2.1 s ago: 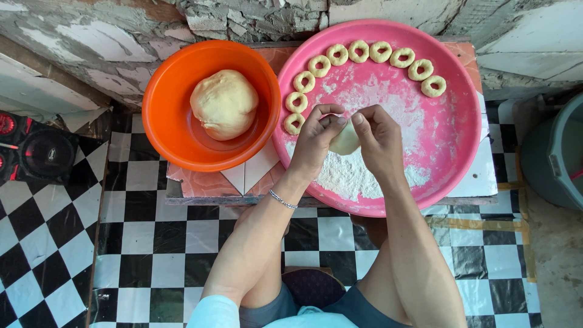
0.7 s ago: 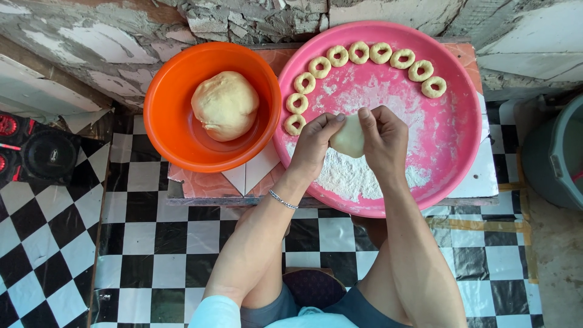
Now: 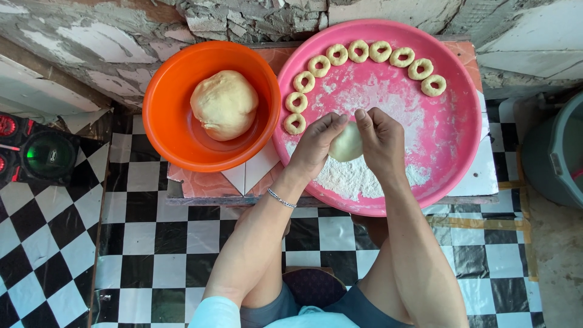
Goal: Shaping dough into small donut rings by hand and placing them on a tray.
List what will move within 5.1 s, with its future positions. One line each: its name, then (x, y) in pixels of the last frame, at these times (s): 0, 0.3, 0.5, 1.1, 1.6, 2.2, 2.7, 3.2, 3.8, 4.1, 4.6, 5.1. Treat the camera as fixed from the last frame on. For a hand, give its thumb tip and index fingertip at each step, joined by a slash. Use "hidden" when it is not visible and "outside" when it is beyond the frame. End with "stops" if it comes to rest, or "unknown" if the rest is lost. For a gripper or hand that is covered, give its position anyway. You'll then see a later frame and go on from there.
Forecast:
small piece of dough: (346, 142) (344, 142) (350, 139) (347, 133) (343, 127) (343, 132) (343, 126) (341, 130) (342, 131) (339, 135) (342, 129) (335, 139)
left hand: (346, 116)/(344, 129) (343, 114)/(342, 124) (342, 112)/(346, 123) (337, 112)/(335, 119) (340, 114)/(341, 112) (338, 114)/(340, 115) (337, 112)/(339, 115) (332, 110)/(331, 118) (335, 112)/(334, 120) (341, 112)/(338, 121) (326, 107)/(326, 117) (336, 112)/(334, 119)
right hand: (360, 110)/(358, 133) (361, 109)/(348, 132) (365, 108)/(361, 129) (377, 106)/(349, 119) (345, 123)/(352, 116) (340, 130)/(348, 125) (363, 111)/(356, 119) (341, 128)/(346, 123) (353, 114)/(349, 118) (351, 118)/(346, 124) (365, 108)/(357, 117) (342, 126)/(342, 122)

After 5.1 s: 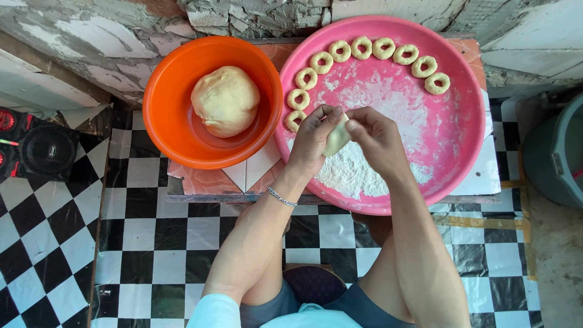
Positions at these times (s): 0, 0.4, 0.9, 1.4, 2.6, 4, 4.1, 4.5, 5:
small piece of dough: (338, 137) (349, 129) (343, 127) (346, 125) (344, 126) (343, 137) (349, 132) (347, 135) (360, 130)
left hand: (339, 110)/(337, 117) (347, 115)/(345, 123) (334, 107)/(333, 114) (336, 111)/(336, 111) (335, 112)/(335, 111) (345, 115)/(346, 117) (344, 111)/(346, 112) (341, 113)/(341, 115) (350, 119)/(348, 127)
right hand: (345, 124)/(345, 120) (367, 110)/(358, 118) (344, 121)/(352, 116) (348, 122)/(359, 107) (345, 123)/(348, 112) (352, 120)/(352, 123) (361, 116)/(362, 118) (361, 115)/(359, 120) (386, 105)/(374, 119)

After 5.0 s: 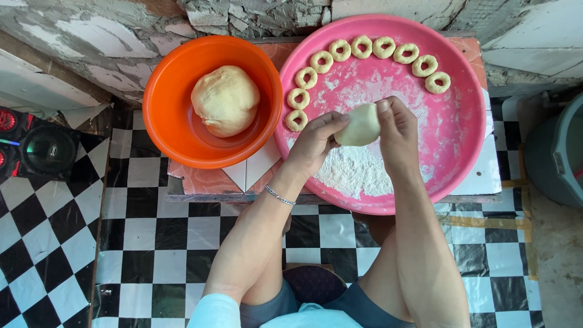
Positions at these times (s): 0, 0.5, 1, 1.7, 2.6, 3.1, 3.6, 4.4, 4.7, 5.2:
small piece of dough: (359, 127) (346, 126) (343, 126) (350, 123) (347, 123) (353, 126) (348, 126) (343, 130) (354, 131) (345, 131)
left hand: (349, 116)/(346, 124) (335, 108)/(333, 115) (331, 107)/(332, 112) (338, 109)/(338, 118) (328, 105)/(332, 107) (349, 113)/(351, 118) (340, 109)/(338, 111) (345, 115)/(344, 119) (348, 118)/(348, 124) (345, 112)/(347, 118)
right hand: (384, 101)/(372, 115) (361, 109)/(361, 113) (358, 107)/(357, 112) (381, 99)/(360, 111) (362, 101)/(355, 117) (371, 97)/(361, 115) (363, 105)/(356, 117) (356, 110)/(350, 117) (367, 104)/(362, 112) (371, 101)/(360, 110)

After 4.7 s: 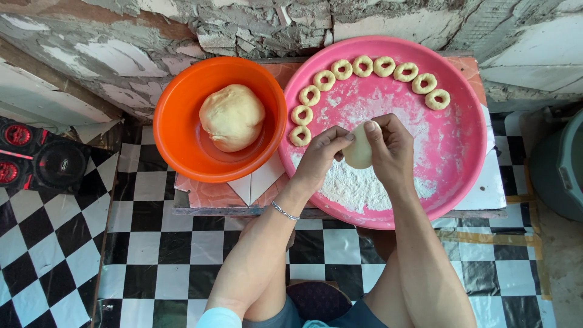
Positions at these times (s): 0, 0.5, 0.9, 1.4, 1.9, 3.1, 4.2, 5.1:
small piece of dough: (358, 148) (349, 148) (352, 146) (353, 150) (353, 147) (343, 151) (349, 150) (342, 153)
left hand: (352, 136)/(352, 141) (349, 130)/(351, 135) (347, 128)/(348, 133) (347, 129)/(346, 127) (348, 131)/(341, 121) (347, 128)/(347, 134) (342, 124)/(343, 137) (339, 123)/(338, 138)
right hand: (370, 122)/(365, 129) (374, 119)/(364, 128) (375, 119)/(368, 132) (372, 120)/(360, 137) (366, 123)/(360, 135) (354, 129)/(350, 134) (359, 127)/(356, 135) (348, 135)/(346, 142)

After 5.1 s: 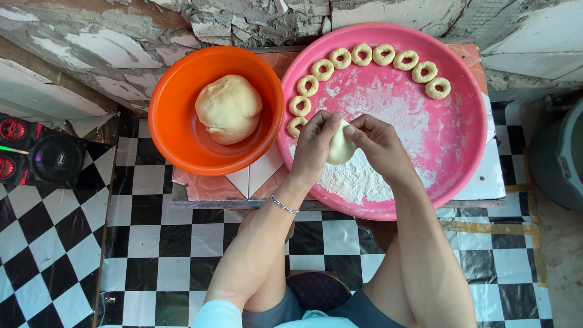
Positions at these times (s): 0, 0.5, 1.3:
right hand: (347, 126)/(344, 134) (359, 118)/(355, 127) (359, 118)/(356, 123)

